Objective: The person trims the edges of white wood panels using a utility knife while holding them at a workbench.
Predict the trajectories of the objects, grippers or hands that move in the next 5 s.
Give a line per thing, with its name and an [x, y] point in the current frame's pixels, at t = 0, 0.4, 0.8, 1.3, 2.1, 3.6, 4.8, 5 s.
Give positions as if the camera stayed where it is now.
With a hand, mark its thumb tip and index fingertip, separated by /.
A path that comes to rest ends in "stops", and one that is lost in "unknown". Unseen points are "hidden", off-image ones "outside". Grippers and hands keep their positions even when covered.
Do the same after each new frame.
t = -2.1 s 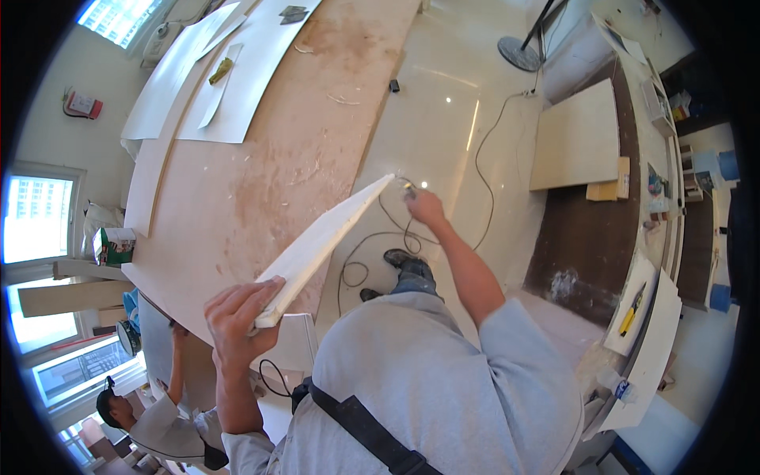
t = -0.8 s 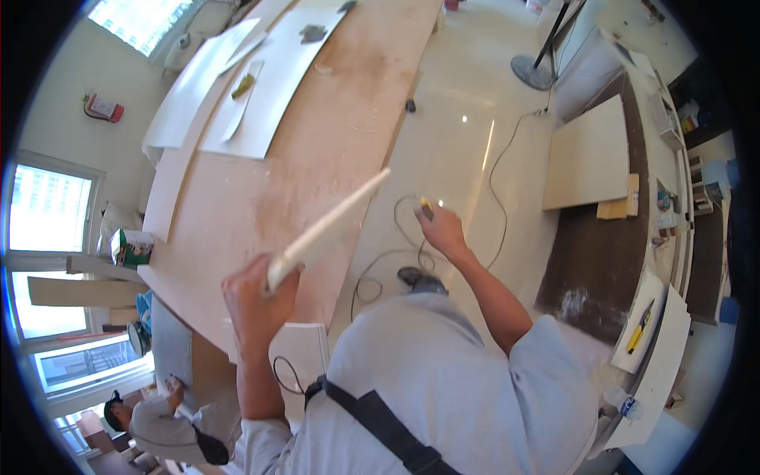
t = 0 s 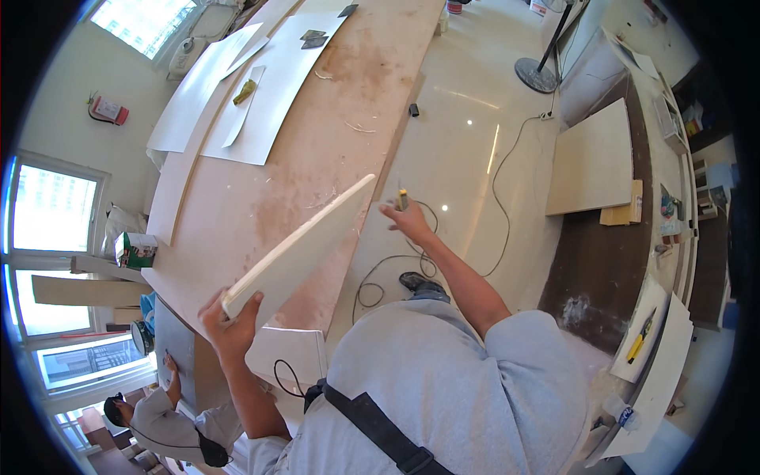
white wood panel: [303, 252] [303, 246] [309, 249] [319, 242] [327, 248] [329, 243] [331, 232] [330, 232]
yellow and grey utility knife: [403, 198] [382, 166] [387, 188] [392, 205] [381, 206] [378, 216] [387, 231] [369, 211]
left hand: [253, 294]/[244, 289] [250, 297]/[243, 294] [258, 297]/[252, 291] [335, 222]/[324, 202] [347, 210]/[338, 195] [342, 210]/[329, 193] [333, 204]/[320, 189] [335, 206]/[322, 192]
right hand: [385, 202]/[391, 207] [362, 190]/[376, 182] [367, 204]/[381, 197] [372, 209]/[385, 211] [372, 203]/[377, 205] [372, 215]/[376, 219] [383, 232]/[390, 235] [363, 211]/[370, 216]

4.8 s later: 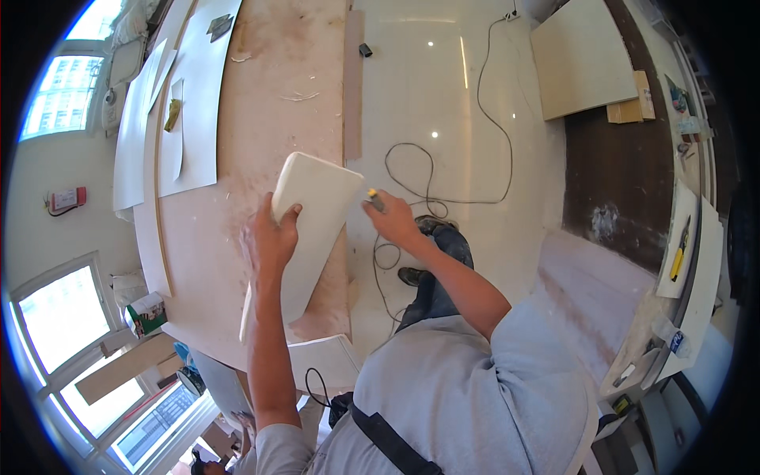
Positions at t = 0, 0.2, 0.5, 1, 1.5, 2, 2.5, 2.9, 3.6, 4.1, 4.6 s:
yellow and grey utility knife: [375, 199] [343, 191] [352, 189] [345, 182] [410, 213] [373, 191] [378, 189] [371, 184] [340, 176] [406, 227] [344, 179]
left hand: [295, 203]/[276, 191] [298, 205]/[279, 194] [297, 203]/[277, 194] [296, 201]/[277, 193] [300, 201]/[276, 190] [302, 206]/[281, 194] [302, 206]/[280, 194] [306, 205]/[284, 192] stops
right hand: [371, 204]/[380, 203] [335, 195]/[346, 196] [347, 191]/[354, 191] [344, 188]/[352, 185] [394, 211]/[401, 209] [369, 196]/[375, 197] [377, 205]/[385, 204] [362, 192]/[370, 190] [330, 183]/[344, 180] [382, 206]/[391, 208] [333, 186]/[345, 188]

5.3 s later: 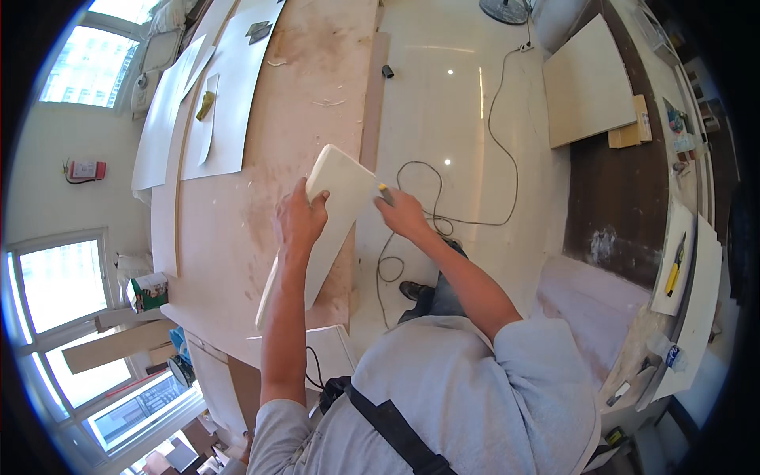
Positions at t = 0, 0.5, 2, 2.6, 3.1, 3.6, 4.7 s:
white wood panel: [325, 226] [324, 226] [262, 206] [267, 211] [271, 221] [276, 210] [282, 203]
yellow and grey utility knife: [386, 194] [391, 196] [330, 157] [330, 156] [355, 185] [344, 169] [377, 193]
left hand: [323, 191]/[305, 179] [325, 195]/[309, 183] [225, 245]/[218, 237] [234, 214]/[216, 195] [247, 190]/[225, 176] [261, 180]/[231, 169] [255, 185]/[227, 183]
right hand: [380, 199]/[388, 201] [381, 196]/[388, 204] [317, 189]/[331, 168] [321, 189]/[333, 168] [337, 189]/[349, 192] [336, 178]/[346, 185] [380, 206]/[387, 208]

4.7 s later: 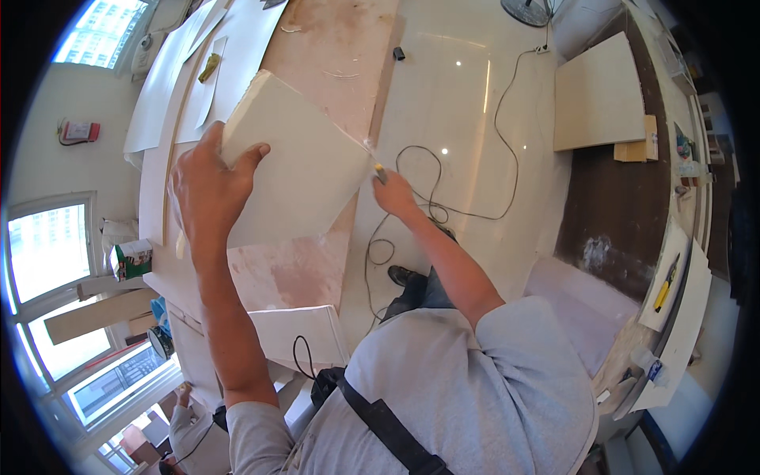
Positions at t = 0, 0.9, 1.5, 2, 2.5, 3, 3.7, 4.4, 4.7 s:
white wood panel: [289, 169] [290, 168] [282, 163] [286, 163] [290, 164] [287, 166] [281, 185] [297, 190] [297, 194]
yellow and grey utility knife: [380, 172] [397, 209] [377, 176] [386, 180] [410, 214] [397, 202] [328, 118] [378, 131] [360, 120]
left hand: [261, 146]/[231, 141] [260, 149]/[226, 141] [255, 142]/[226, 137] [250, 139]/[226, 135] [248, 137]/[221, 133] [248, 138]/[224, 134] [281, 146]/[249, 137] [299, 141]/[267, 137] [296, 143]/[265, 139]
right hand: [382, 186]/[388, 189] [390, 207]/[397, 211] [372, 179]/[378, 183] [381, 184]/[387, 187] [402, 212]/[407, 209] [390, 200]/[399, 204] [303, 124]/[317, 135] [365, 146]/[367, 157] [348, 131]/[357, 145]

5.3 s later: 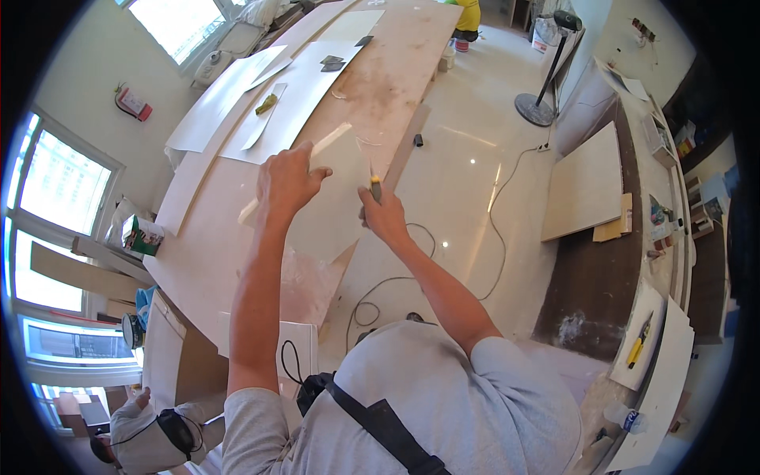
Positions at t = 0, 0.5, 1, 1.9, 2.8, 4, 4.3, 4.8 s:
white wood panel: [321, 202] [319, 198] [320, 198] [316, 198] [329, 205] [300, 222] [314, 202] [353, 243]
yellow and grey utility knife: [375, 186] [368, 178] [364, 174] [367, 190] [389, 163] [348, 181] [351, 165] [387, 171]
left hand: [326, 169]/[307, 157] [326, 166]/[305, 158] [323, 164]/[302, 156] [318, 163]/[297, 154] [332, 172]/[312, 161] [244, 239]/[218, 243] [296, 223]/[286, 225] [297, 234]/[307, 236]
right hand: [365, 192]/[367, 199] [360, 178]/[365, 185] [359, 182]/[363, 188] [360, 192]/[364, 198] [371, 165]/[375, 165] [330, 199]/[339, 190] [331, 181]/[341, 176] [361, 165]/[371, 170]

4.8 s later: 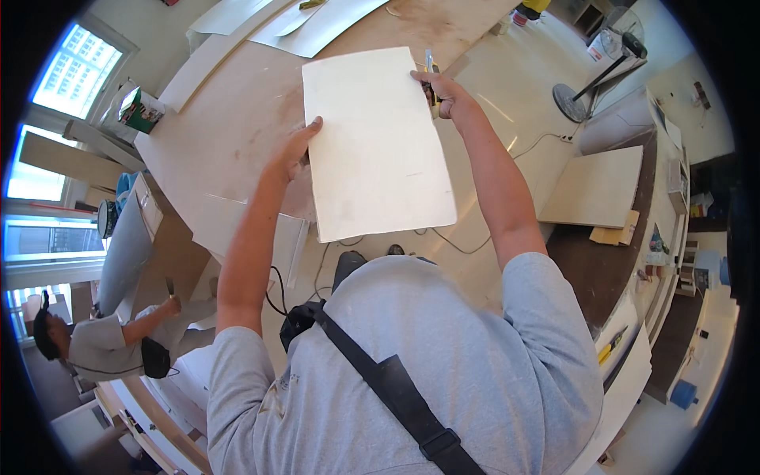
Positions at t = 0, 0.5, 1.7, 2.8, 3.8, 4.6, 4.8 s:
white wood panel: [375, 142] [352, 166] [327, 110] [301, 144] [296, 139] stops
yellow and grey utility knife: [431, 85] [429, 105] [378, 121] [424, 152] [383, 160] [378, 165] [379, 166]
left hand: [321, 115]/[328, 124] [301, 145]/[319, 149] [270, 120]/[301, 114] [267, 146]/[272, 145] [284, 122]/[264, 133] [354, 144]/[360, 134] [353, 147]/[359, 136]
right hand: [408, 71]/[415, 80] [412, 88]/[413, 100] [376, 88]/[362, 92] [410, 145]/[410, 158] [372, 159]/[378, 166] stops

